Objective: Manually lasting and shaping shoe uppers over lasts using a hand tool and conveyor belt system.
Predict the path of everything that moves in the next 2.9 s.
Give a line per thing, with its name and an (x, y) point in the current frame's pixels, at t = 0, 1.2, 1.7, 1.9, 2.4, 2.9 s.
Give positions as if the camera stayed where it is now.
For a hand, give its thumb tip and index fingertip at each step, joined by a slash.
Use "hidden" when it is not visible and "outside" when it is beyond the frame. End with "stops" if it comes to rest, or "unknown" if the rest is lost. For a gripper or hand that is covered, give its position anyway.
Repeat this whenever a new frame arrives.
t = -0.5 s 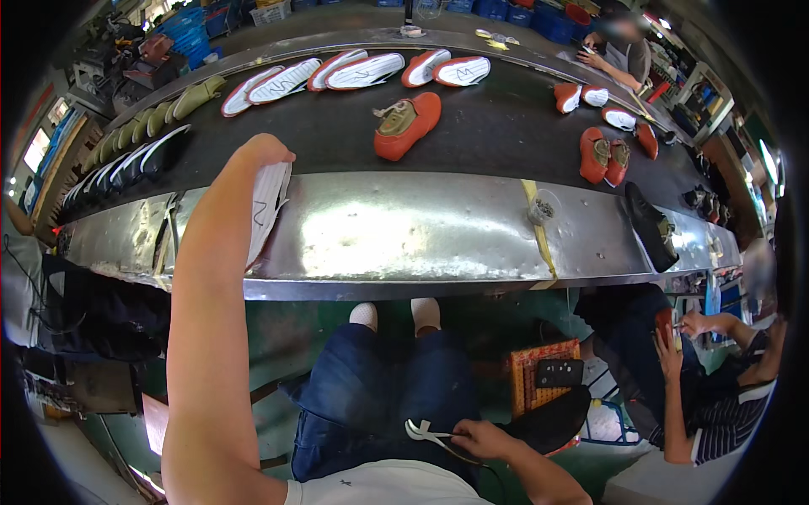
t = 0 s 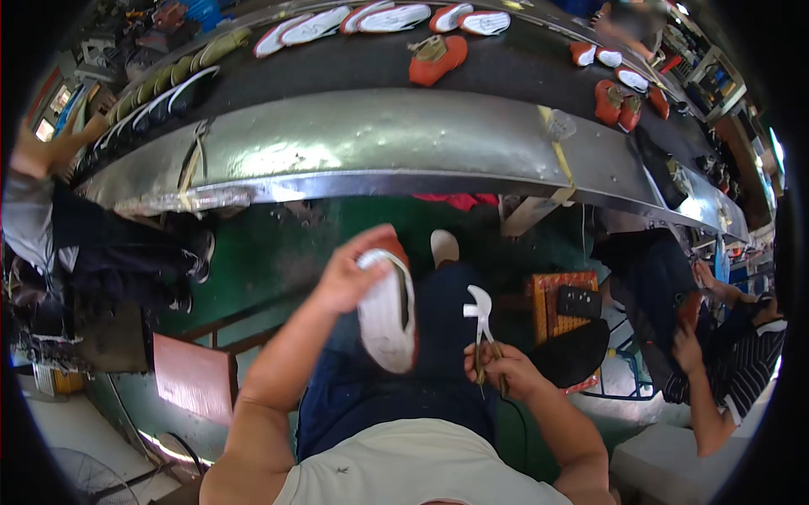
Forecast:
red shoe upper on last with white insole: (386, 303) (435, 342) (431, 334) (442, 340) (435, 333) (441, 333)
metal lasting pliers: (484, 335) (480, 254) (475, 320) (469, 269) (477, 328) (487, 273)
left hand: (389, 262)/(387, 228) (432, 333)/(448, 277) (439, 326)/(444, 274) (454, 332)/(465, 274) (424, 320)/(452, 273) (458, 321)/(464, 276)
right hand: (484, 367)/(467, 352) (476, 271)/(465, 274) (481, 341)/(483, 327) (470, 300)/(475, 298) (480, 351)/(479, 350) (487, 305)/(486, 300)

